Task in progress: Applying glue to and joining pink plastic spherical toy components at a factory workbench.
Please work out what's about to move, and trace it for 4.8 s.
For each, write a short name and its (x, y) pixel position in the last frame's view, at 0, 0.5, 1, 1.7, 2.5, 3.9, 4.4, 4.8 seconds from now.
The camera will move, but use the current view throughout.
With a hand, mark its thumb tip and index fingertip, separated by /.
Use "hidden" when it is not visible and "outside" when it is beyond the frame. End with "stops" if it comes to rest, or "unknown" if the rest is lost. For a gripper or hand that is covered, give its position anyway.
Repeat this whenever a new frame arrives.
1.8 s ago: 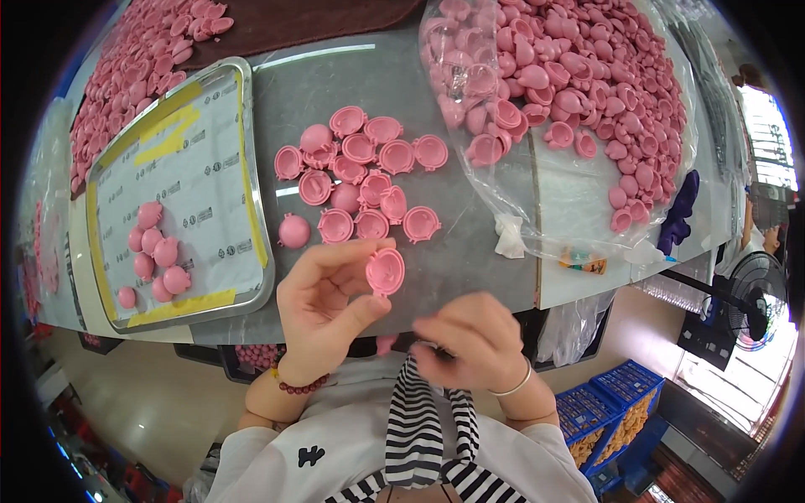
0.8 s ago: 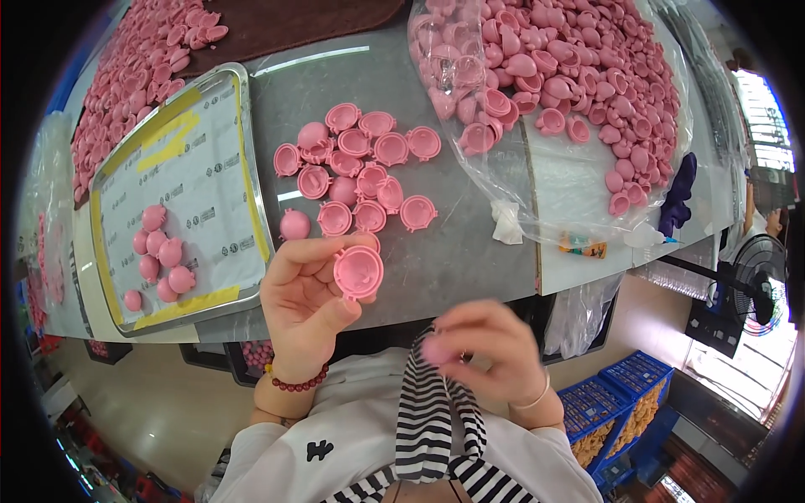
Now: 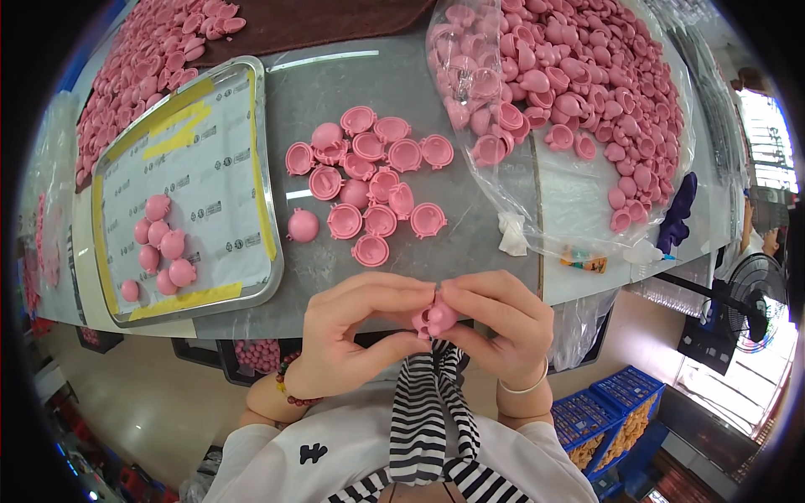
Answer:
pink plastic half-shell: (424, 319) (433, 320) (436, 318) (402, 319) (386, 341) (385, 304) (206, 247) (201, 272)
small pink plastic cap: (440, 317) (449, 319) (446, 318) (400, 314) (385, 335) (388, 299) hidden hidden
pink plastic half-shell: (303, 225) (303, 225) (303, 225) (303, 225) (303, 225) (303, 225) (303, 225) (344, 259)
glue bottle with blue nozzle: (642, 253) (642, 253) (642, 253) (642, 253) (599, 304) (502, 275) (514, 270) (498, 321)
left hand: (418, 339)/(423, 294) (427, 334)/(437, 294) (441, 349)/(447, 296) (371, 339)/(424, 282) (400, 376)/(401, 321) (397, 319)/(377, 272) (291, 244)/(284, 196) (363, 295)/(371, 277)
right hand: (441, 329)/(450, 293) (446, 331)/(457, 299) (444, 331)/(456, 307) (542, 321)/(546, 321) (583, 302)/(590, 280) (495, 285)/(508, 251) (498, 279)/(511, 248) (504, 339)/(475, 301)

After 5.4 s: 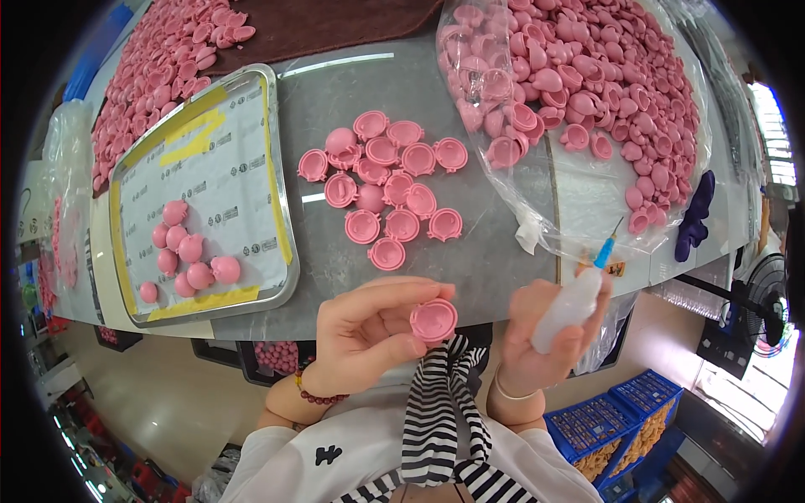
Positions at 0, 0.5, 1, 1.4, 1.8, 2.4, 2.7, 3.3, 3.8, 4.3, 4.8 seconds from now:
pink plastic half-shell: (434, 319) (438, 322) (443, 326) (436, 325) (425, 324) (432, 323) (423, 338) (414, 304) (445, 326) (445, 326) (385, 324)
small pink plastic cap: (600, 146) (600, 146) (600, 146) (600, 146) (600, 146) (600, 146) (607, 159) (459, 287) (456, 321) (451, 325) (383, 319)
glue bottle with blue nozzle: (570, 307) (537, 390) (535, 382) (538, 378) (639, 312) (650, 277) (655, 259) stops
left hand: (423, 347)/(435, 286) (425, 353)/(424, 299) (433, 368)/(422, 300) (430, 354)/(428, 307) (416, 349)/(416, 306) (427, 369)/(422, 309) (421, 371)/(408, 318) (411, 338)/(405, 280) (439, 347)/(443, 302) (449, 352)/(455, 304) (341, 363)/(403, 302)
right hand: (577, 335)/(568, 267) (525, 462)/(523, 360) (521, 445)/(515, 350) (534, 451)/(518, 342) (647, 338)/(662, 306) (650, 230)/(671, 226) (599, 178)/(602, 148) (469, 308)/(473, 281) (461, 332)/(464, 315) (457, 341)/(464, 335) (655, 294)/(671, 293)

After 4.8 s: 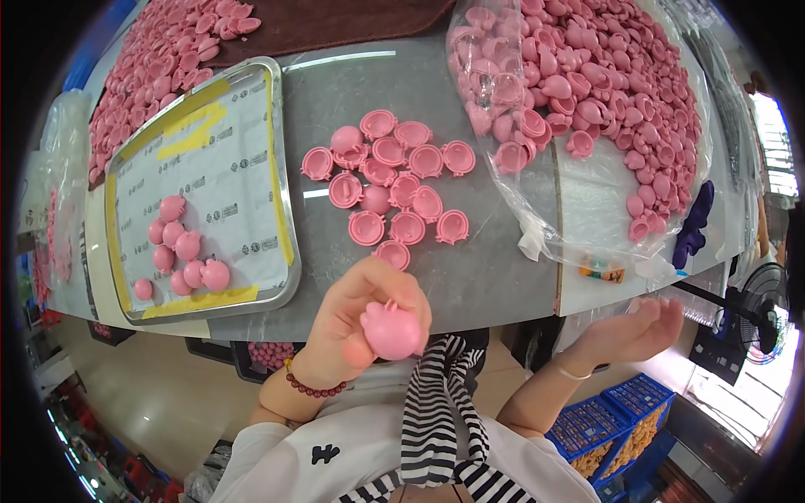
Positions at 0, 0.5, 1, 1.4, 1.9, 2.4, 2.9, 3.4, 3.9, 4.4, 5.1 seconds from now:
pink plastic half-shell: (391, 331) (402, 350) (409, 362) (386, 364) (201, 225) stops
small pink plastic cap: (390, 326) (402, 346) (411, 358) (384, 359) hidden hidden hidden hidden hidden hidden hidden
pink plastic half-shell: (366, 228) (366, 228) (366, 228) (366, 228) (369, 227) (411, 321) (448, 329) (457, 325) (453, 328) (449, 329) (433, 333)
glue bottle with blue nozzle: (655, 269) (663, 273) (548, 292) (541, 285) (558, 306) (543, 359) (532, 324) (569, 385) (558, 385) (551, 373) (665, 276)
left hand: (346, 370)/(406, 307) (394, 400)/(416, 326) (429, 397)/(409, 340) (406, 393)/(392, 339) (341, 253)/(345, 230) (434, 335)/(405, 321) (441, 352)/(451, 303) (436, 357)/(445, 291) (434, 356)/(445, 301) (439, 363)/(443, 304) (408, 349)/(425, 284)
right hand: (652, 300)/(668, 299) (653, 263)/(661, 258) (530, 293)/(545, 269) (525, 284)/(543, 263) (540, 308)/(554, 283) (526, 383)/(510, 329) (531, 350)/(525, 278) (557, 441)/(545, 344) (561, 447)/(531, 347) (534, 422)/(525, 328) (658, 278)/(674, 274)

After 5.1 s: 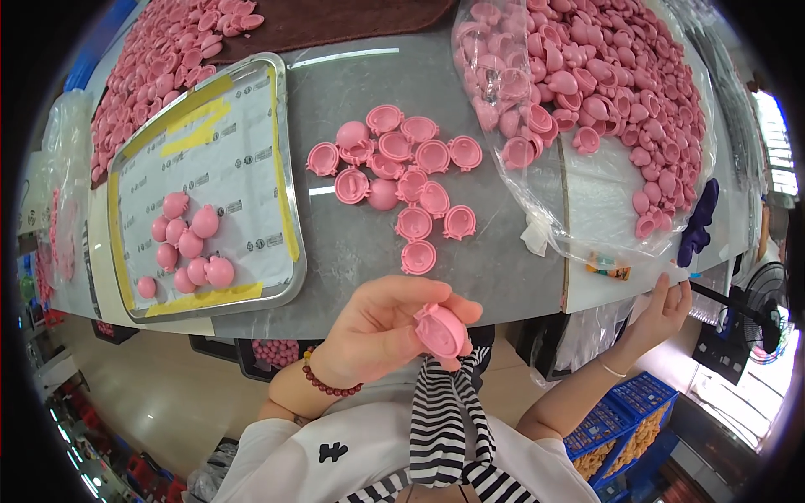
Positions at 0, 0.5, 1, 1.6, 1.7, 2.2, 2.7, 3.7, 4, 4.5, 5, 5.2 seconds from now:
pink plastic half-shell: (440, 331) (449, 329) (419, 328) (450, 316) (453, 321) (461, 325) (463, 341) (427, 332) (227, 231) (258, 272) stops
small pink plastic cap: (585, 141) (585, 141) (513, 287) (480, 323) (475, 322) (476, 323) (476, 337) (429, 330) (228, 229) hidden hidden hidden
pink plastic half-shell: (351, 185) (351, 185) (351, 185) (351, 185) (351, 185) (351, 185) (351, 185) (351, 185) (351, 185) (344, 211) (392, 267) (389, 275)
glue bottle with blue nozzle: (670, 274) (668, 271) (664, 266) (664, 266) (664, 266) (664, 266) (664, 266) (664, 266) (669, 293) (640, 306) (633, 312) (629, 314)
left hand: (414, 347)/(432, 281) (447, 364)/(445, 314) (421, 366)/(416, 306) (442, 342)/(447, 292) (448, 343)/(454, 297) (469, 359)/(473, 301) (474, 361)/(482, 320) (396, 340)/(454, 316) (252, 245)/(241, 221) (343, 224)/(346, 201) (384, 273)/(382, 243) (383, 289)/(386, 253)
right hand: (663, 276)/(679, 272) (634, 198)/(653, 180) (522, 279)/(512, 258) (473, 330)/(482, 301) (471, 331)/(481, 304) (465, 336)/(481, 314) (461, 347)/(482, 341) (659, 268)/(674, 271) (671, 287)/(671, 277) (638, 307)/(642, 285) (630, 318)/(636, 292) (624, 322)/(632, 293)

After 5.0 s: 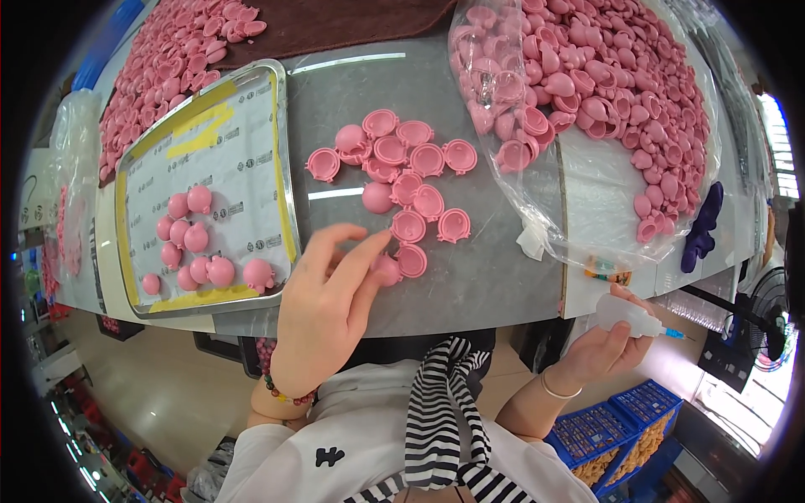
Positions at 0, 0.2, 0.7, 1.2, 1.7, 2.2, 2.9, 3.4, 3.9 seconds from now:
pink plastic half-shell: (386, 269) (384, 276) (424, 318) (442, 331) (459, 324) (469, 332) (458, 343) (449, 352) (440, 360)
glue bottle with blue nozzle: (628, 317) (622, 319) (549, 368) (492, 344) (529, 340) (528, 336) (627, 355) (629, 373) (595, 346)
left hand: (380, 275)/(378, 246) (379, 291)/(381, 255) (410, 346)/(422, 290) (434, 339)/(450, 295) (451, 340)/(468, 295) (466, 339)/(479, 300) (451, 362)/(468, 342) (480, 326)/(485, 317) (453, 376)/(471, 360)
right hand: (629, 324)/(637, 297) (623, 328)/(633, 299) (548, 391)/(522, 338) (474, 365)/(469, 313) (533, 361)/(508, 317) (535, 365)/(511, 308) (642, 379)/(621, 337) (641, 397)/(626, 354) (609, 368)/(607, 314)

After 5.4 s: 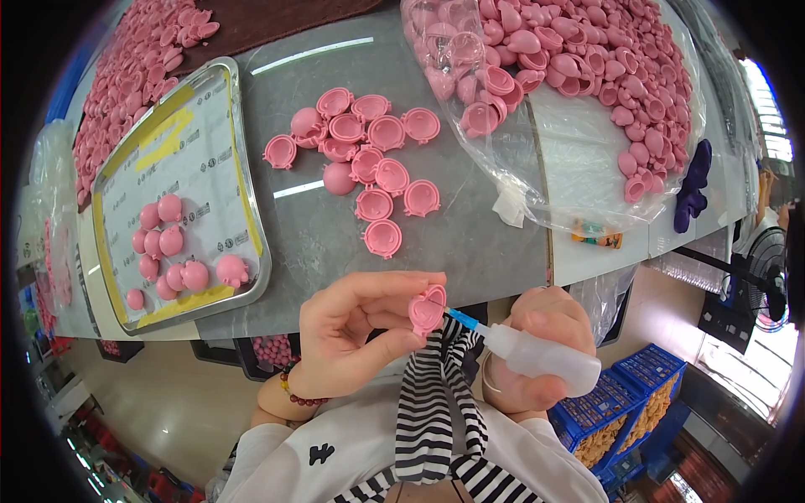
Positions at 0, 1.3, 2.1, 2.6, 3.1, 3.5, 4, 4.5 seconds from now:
pink plastic half-shell: (428, 309) (424, 308) (389, 312) (412, 293) (443, 317) (439, 316) (400, 323) (402, 326)
small pink plastic cap: hidden hidden (483, 237) (476, 259) (453, 313) (445, 314) (398, 317) (402, 320)
glue bottle with blue nozzle: (541, 358) hidden (666, 228) stops
left hand: (414, 338)/(418, 280) (414, 343)/(408, 274) (374, 347)/(374, 276) (406, 325)/(402, 266) (435, 334)/(438, 291) (450, 346)/(450, 290) (383, 354)/(427, 289) (406, 379)/(425, 301)
right hand: (549, 422)/(518, 318) (618, 158)/(635, 132) (511, 260)/(489, 244) (488, 278)/(488, 246) (451, 326)/(457, 297) (447, 329)/(453, 322) (529, 314)/(543, 313) (661, 237)/(683, 243)

